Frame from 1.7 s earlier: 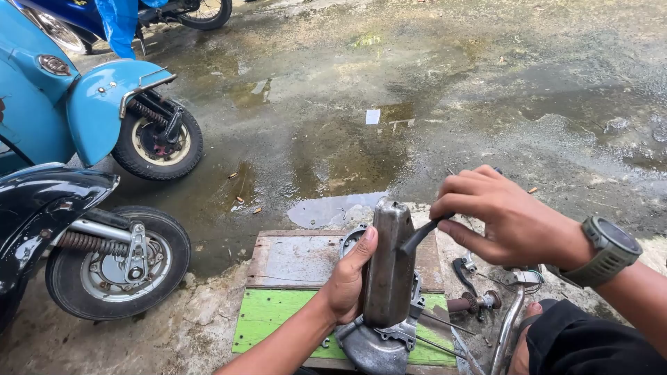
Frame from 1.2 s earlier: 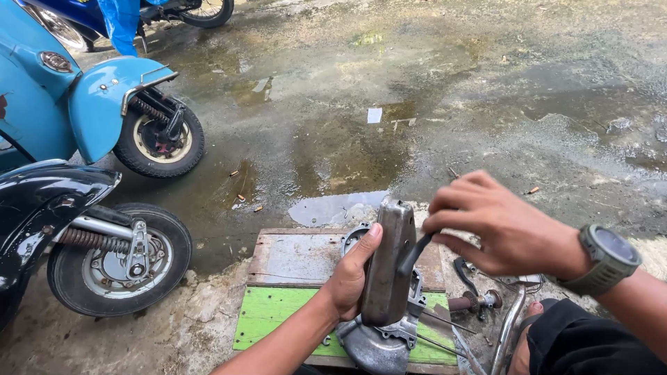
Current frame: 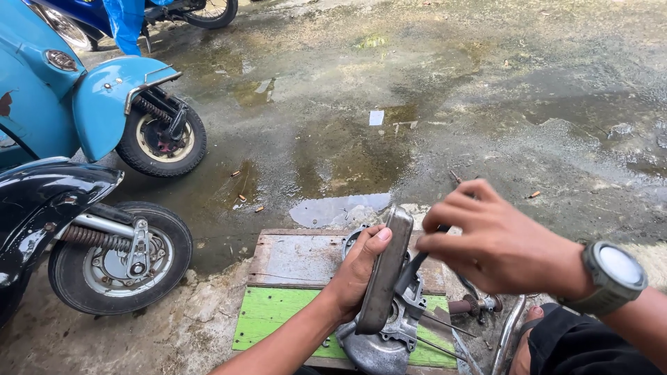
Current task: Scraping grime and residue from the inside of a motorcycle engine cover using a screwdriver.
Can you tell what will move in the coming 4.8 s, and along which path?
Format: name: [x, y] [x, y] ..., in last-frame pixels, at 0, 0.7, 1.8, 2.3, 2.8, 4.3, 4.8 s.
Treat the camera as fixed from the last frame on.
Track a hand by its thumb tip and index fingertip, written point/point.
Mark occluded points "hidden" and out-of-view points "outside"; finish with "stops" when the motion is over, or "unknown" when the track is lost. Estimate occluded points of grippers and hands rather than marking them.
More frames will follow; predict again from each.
black-handled scrubbing brush: [416, 262] [416, 261] [415, 263] [424, 236] [419, 259] [420, 252] [426, 249]
right hand: [433, 254]/[418, 252] [437, 249]/[419, 248] [439, 246]/[419, 251] [445, 228]/[430, 226] [444, 245]/[424, 247] [455, 247]/[424, 239] [443, 241]/[433, 238]

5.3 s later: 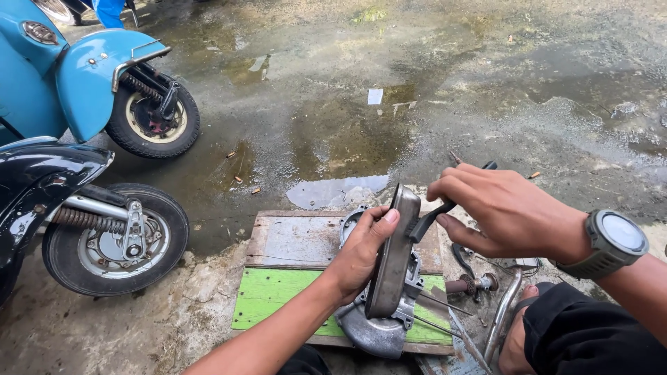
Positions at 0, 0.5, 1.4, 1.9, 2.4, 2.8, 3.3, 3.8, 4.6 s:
oblong metal engine cover: [394, 252] [392, 252] [433, 226] [430, 188] [428, 158] [433, 189] [449, 194] [422, 224] [398, 239]
black-handled scrubbing brush: [431, 217] [427, 231] [455, 173] [456, 162] [456, 151] [456, 143] [479, 154] [452, 184] [430, 195]
left hand: [393, 216]/[396, 214] [391, 214]/[396, 212] [404, 188]/[405, 185] [513, 228]/[404, 147] [479, 243]/[411, 206] [568, 235]/[483, 192] [450, 208]/[379, 62] [435, 230]/[435, 194] [390, 211]/[422, 242]
right hand: [443, 222]/[434, 200] [434, 236]/[432, 228] [431, 208]/[419, 179] [436, 181]/[426, 157] [452, 211]/[442, 188] [455, 239]/[446, 211] [443, 190]/[439, 156] [417, 224]/[414, 183] [434, 209]/[431, 192]

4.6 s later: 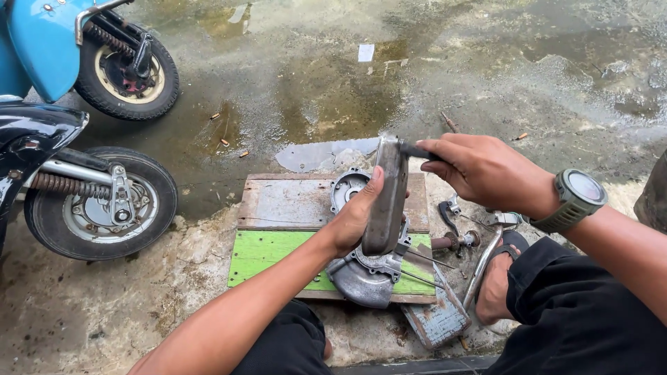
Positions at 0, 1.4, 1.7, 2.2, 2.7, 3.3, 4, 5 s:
black-handled scrubbing brush: [420, 152] [407, 176] [411, 169] [399, 196] [406, 188] [402, 197] [399, 204] [414, 176]
left hand: [379, 168]/[410, 199] [380, 173]/[389, 187] [381, 176]/[389, 169] [378, 178]/[387, 170] [377, 178]/[386, 177] [377, 176]/[390, 181] [374, 175]/[387, 172] [380, 180]/[384, 172]
right hand: [423, 165]/[421, 149] [418, 173]/[412, 164] [425, 167]/[424, 160] [424, 190]/[407, 189] [426, 187]/[412, 186] [419, 192]/[414, 191] [416, 200]/[412, 200] [428, 177]/[428, 171]

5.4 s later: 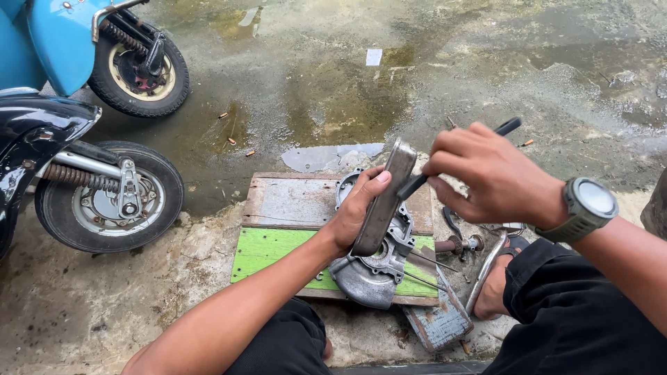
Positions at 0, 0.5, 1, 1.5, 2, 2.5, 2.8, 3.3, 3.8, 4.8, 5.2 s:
black-handled scrubbing brush: [418, 181] [415, 188] [422, 174] [421, 178] [412, 195] [406, 207] [408, 200] [401, 214] [403, 203] [412, 185] [413, 190]
right hand: [432, 183]/[429, 178] [430, 189]/[421, 182] [434, 173]/[433, 168] [431, 179]/[431, 174] [425, 197]/[417, 192] [416, 207]/[411, 203] [421, 201]/[414, 196] [413, 212]/[409, 210] [416, 205]/[405, 198] [426, 184]/[422, 179] [425, 190]/[420, 185]

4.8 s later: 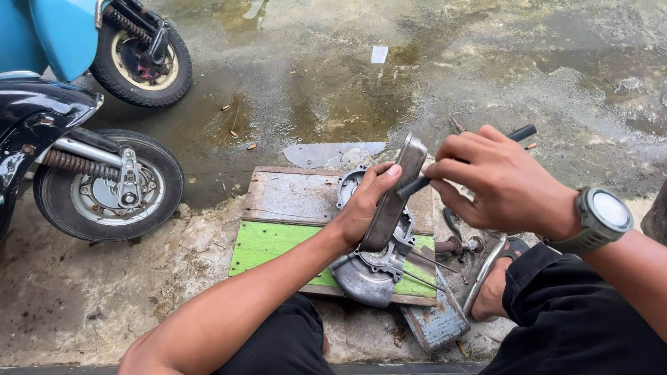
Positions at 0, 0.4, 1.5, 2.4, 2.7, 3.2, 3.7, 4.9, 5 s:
black-handled scrubbing brush: [419, 183] [419, 188] [412, 200] [413, 196] [413, 196] [418, 189] [411, 207] [412, 200] [406, 217]
right hand: [433, 183]/[430, 177] [432, 189]/[427, 183] [430, 201]/[421, 196] [428, 196]/[423, 189] [430, 200]/[422, 193] [431, 186]/[431, 182] [427, 210]/[414, 201] [429, 201]/[420, 196] [418, 218]/[410, 209]

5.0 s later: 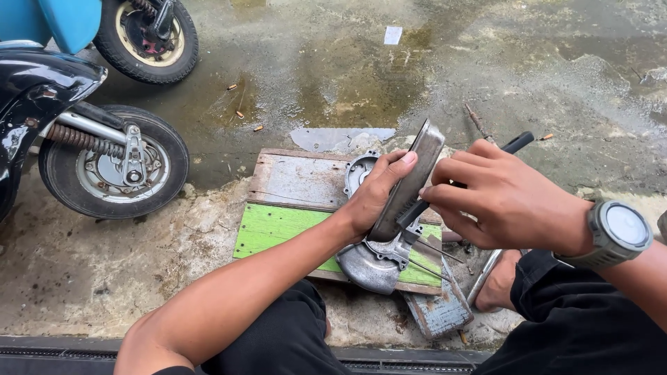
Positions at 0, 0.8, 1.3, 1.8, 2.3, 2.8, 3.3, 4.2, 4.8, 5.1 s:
black-handled scrubbing brush: [419, 207] [420, 208] [426, 202] [433, 188] [429, 194] [422, 208] [427, 193] [437, 169] [422, 200] [427, 186]
left hand: [409, 157]/[414, 156] [412, 158]/[415, 157] [414, 161]/[418, 158] [415, 159]/[416, 156] [411, 157]/[414, 155] [408, 157]/[413, 155] [411, 152]/[424, 168] [410, 151]/[422, 171] [410, 150]/[424, 170] [404, 152]/[437, 163]
right hand: [432, 209]/[423, 199] [435, 206]/[425, 199] [442, 206]/[429, 195] [448, 189]/[445, 182] [445, 197]/[438, 189] [432, 209]/[430, 202] [442, 197]/[435, 189] [450, 171]/[449, 162] [436, 202]/[427, 196] [444, 188]/[436, 181]

